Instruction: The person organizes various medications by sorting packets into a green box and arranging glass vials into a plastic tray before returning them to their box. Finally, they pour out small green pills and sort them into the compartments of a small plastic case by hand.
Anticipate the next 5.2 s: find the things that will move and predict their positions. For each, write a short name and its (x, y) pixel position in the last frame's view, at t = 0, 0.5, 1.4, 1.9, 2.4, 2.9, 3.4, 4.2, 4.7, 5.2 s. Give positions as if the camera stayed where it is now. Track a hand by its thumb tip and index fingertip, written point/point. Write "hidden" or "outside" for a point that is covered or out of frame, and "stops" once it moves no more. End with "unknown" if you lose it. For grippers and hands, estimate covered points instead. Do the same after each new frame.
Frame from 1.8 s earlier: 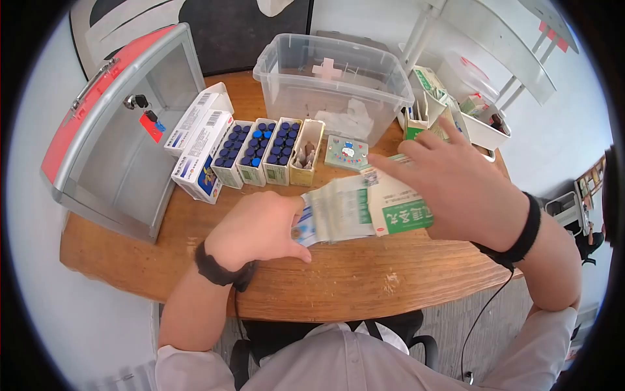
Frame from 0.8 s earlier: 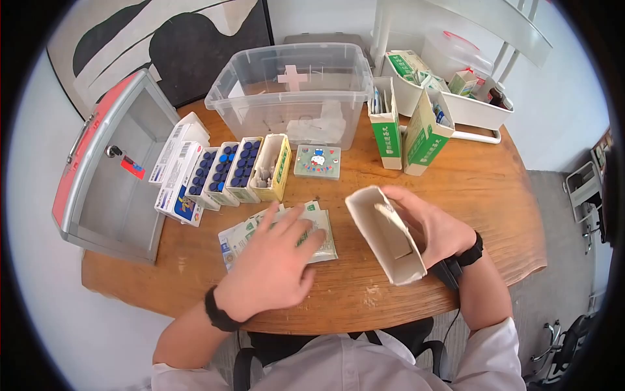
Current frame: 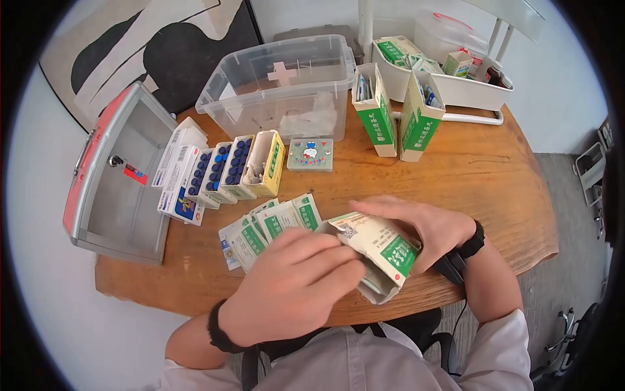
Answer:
green and cream medicine box: (375, 252) (365, 254) (369, 250) (371, 254) (371, 266) (369, 266) (369, 248) (368, 263) (374, 264) (381, 261)
green and white medicine packet: (282, 224) (282, 224) (304, 282) (316, 317) (356, 296) hidden hidden hidden hidden hidden
green and white medicine packet: hidden hidden (247, 251) (247, 251) (247, 251) (247, 251) (247, 259) (283, 330) (350, 305) hidden
green and white medicine packet: hidden hidden hidden hidden hidden hidden (260, 251) (253, 269) stops
left hand: (331, 279)/(351, 273) (270, 266)/(282, 249) (334, 323)/(317, 286) (297, 339)/(308, 331) (322, 307)/(342, 289) (319, 321)/(330, 297) (258, 293)/(254, 266) (259, 332)/(268, 327) (320, 326)/(343, 307) (337, 302)/(358, 270)
right hand: (404, 276)/(352, 203) (405, 274)/(354, 207) (409, 278)/(358, 202) (415, 278)/(359, 206) (412, 292)/(354, 217) (415, 290)/(354, 215) (417, 276)/(359, 200) (420, 286)/(356, 210) (420, 291)/(354, 215) (418, 290)/(354, 217)

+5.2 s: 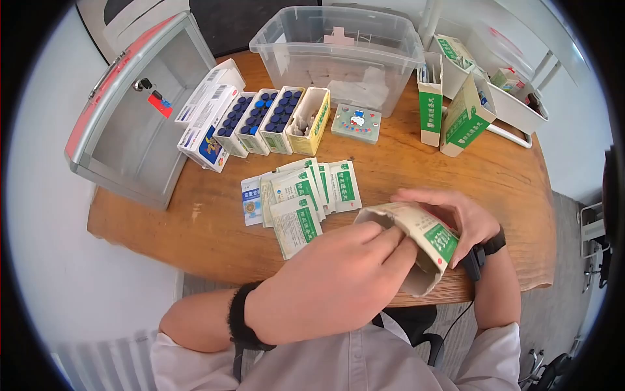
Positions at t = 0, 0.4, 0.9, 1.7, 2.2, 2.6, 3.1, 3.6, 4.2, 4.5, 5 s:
green and cream medicine box: (418, 242) (406, 245) (405, 248) (423, 240) (416, 242) (406, 248) (406, 244) (431, 247) (428, 238) (418, 234) (408, 250)
green and white medicine packet: (296, 226) (296, 226) (326, 307) hidden hidden hidden hidden hidden hidden hidden hidden
green and white medicine packet: (296, 187) (296, 187) (296, 187) (296, 187) (296, 187) (299, 200) (361, 298) (417, 260) hidden hidden hidden
left hand: (375, 277)/(405, 245) (284, 248)/(295, 215) (297, 314)/(311, 308) (374, 264)/(389, 240) (398, 297)/(424, 266) (280, 220)/(316, 203) (325, 310)/(355, 296) (369, 246)/(398, 232) (385, 269)/(396, 245) (402, 294)/(431, 260) (325, 280)/(358, 268)

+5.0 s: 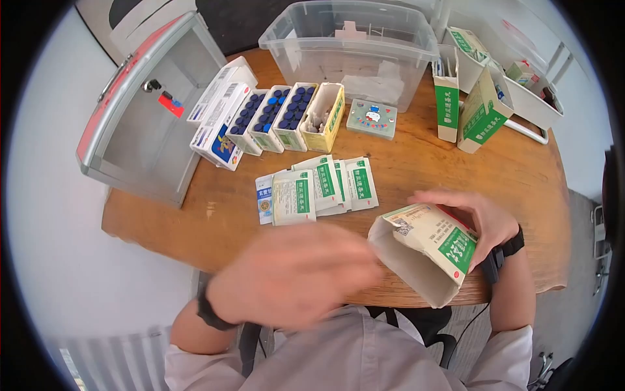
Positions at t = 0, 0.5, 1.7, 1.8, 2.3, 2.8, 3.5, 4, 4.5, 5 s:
green and white medicine packet: (294, 197) (313, 291) hidden hidden hidden hidden hidden hidden hidden hidden
green and white medicine packet: (321, 181) (321, 181) (321, 181) (321, 181) (321, 181) (328, 202) (436, 284) (417, 291) hidden hidden
green and white medicine packet: hidden hidden hidden hidden hidden (344, 201) (347, 207) (347, 207) (330, 252) (410, 280)
left hand: (339, 282)/(373, 270) (291, 307)/(304, 293) (403, 289)/(419, 253) (404, 289)/(420, 254) (398, 298)/(414, 260) (317, 229)/(331, 203) (393, 292)/(419, 265) (360, 296)/(407, 271) (315, 306)/(333, 266) (376, 296)/(406, 285)
right hand: (461, 282)/(415, 195) (474, 273)/(417, 187) (462, 281)/(414, 193) (461, 281)/(412, 194) unknown

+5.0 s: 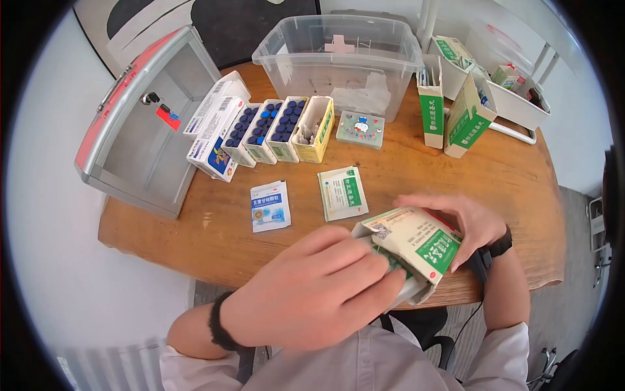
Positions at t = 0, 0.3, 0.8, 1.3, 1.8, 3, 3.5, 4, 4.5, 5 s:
green and cream medicine box: (412, 249) (411, 248) (408, 245) (415, 248) (407, 249) (413, 241) (411, 244) (414, 245) (467, 233) (446, 153)
green and cream medicine box: (431, 103) (431, 103) (431, 103) (431, 103) (431, 103) (431, 103) (431, 103) (431, 103) (433, 102) (341, 212)
blue and white medicine packet: (270, 206) (270, 206) (270, 206) (270, 206) (270, 206) (409, 290) (403, 279) hidden hidden hidden
green and white medicine packet: (343, 194) (343, 194) (330, 299) (396, 276) hidden hidden hidden hidden hidden hidden
left hand: (367, 294)/(395, 283) (332, 253)/(368, 241) (309, 324)/(329, 310) (365, 292)/(395, 274) (292, 271)/(306, 243) (363, 306)/(385, 303) (355, 292)/(387, 274) (363, 270)/(396, 266) (426, 109)/(425, 92) (311, 264)/(305, 257)

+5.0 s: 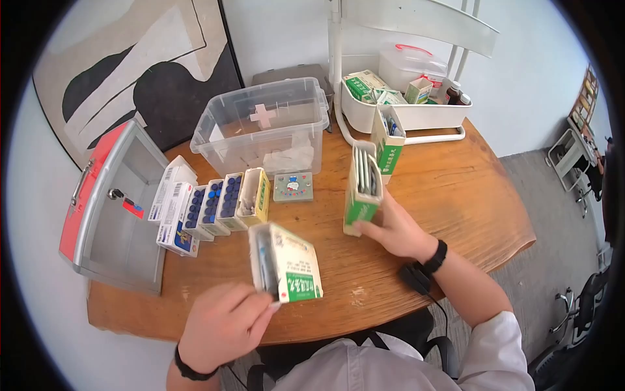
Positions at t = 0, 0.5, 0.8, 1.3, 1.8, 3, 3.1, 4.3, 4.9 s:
green and cream medicine box: (363, 190) (345, 138) stops
green and cream medicine box: (286, 264) (285, 283) (294, 275) (315, 250) (347, 227) (366, 241) (371, 246) (371, 301) (353, 242)
left hand: (272, 308)/(265, 304) (270, 325)/(267, 320) (277, 319)/(276, 314) (268, 314)/(246, 291) (252, 312)/(221, 267) (322, 345)/(306, 317) (319, 331)/(304, 304) (322, 286)/(332, 279) (353, 298)/(360, 284)
right hand: (356, 228)/(367, 171) (348, 166)/(358, 138) (348, 211)/(365, 170) (340, 266)/(297, 209) (378, 243)/(322, 197) (386, 277)/(348, 213) (390, 280)/(348, 218) (375, 286)/(338, 240) (374, 287)/(353, 204)

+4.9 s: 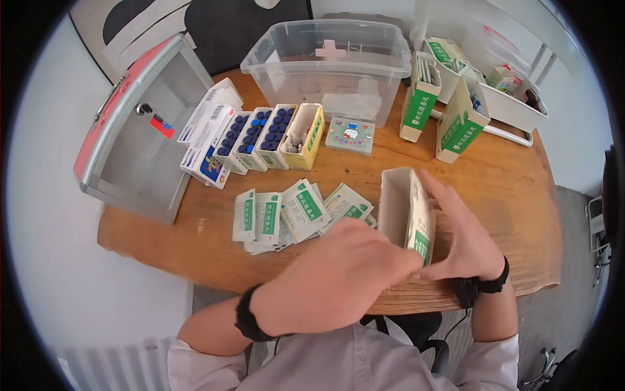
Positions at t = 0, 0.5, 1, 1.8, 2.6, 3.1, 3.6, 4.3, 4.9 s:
green and cream medicine box: (407, 217) (417, 248) (424, 270) (418, 255) (420, 271) (413, 270) stops
green and white medicine packet: (347, 206) (344, 210) (418, 284) hidden hidden hidden hidden hidden hidden
green and white medicine packet: (346, 226) (346, 226) (346, 226) (352, 284) (403, 302) (403, 281) (406, 293) hidden hidden
green and white medicine packet: (244, 215) (244, 215) (244, 215) (244, 215) (244, 215) (244, 215) (244, 215) (247, 215) (334, 287)
left hand: (392, 286)/(409, 273) (335, 226)/(326, 204) (365, 272)/(400, 271) (345, 321)/(352, 281) (368, 315)/(387, 317) (347, 301)/(380, 287) (367, 298)/(383, 286) (260, 239)/(241, 209) (289, 293)/(315, 276)
right hand: (413, 276)/(421, 173) (452, 280)/(411, 207) (456, 293)/(404, 231) (461, 281)/(411, 217) (454, 294)/(404, 232) (455, 293)/(405, 227) (454, 294)/(404, 232) (454, 294)/(405, 231) (455, 291)/(407, 226)

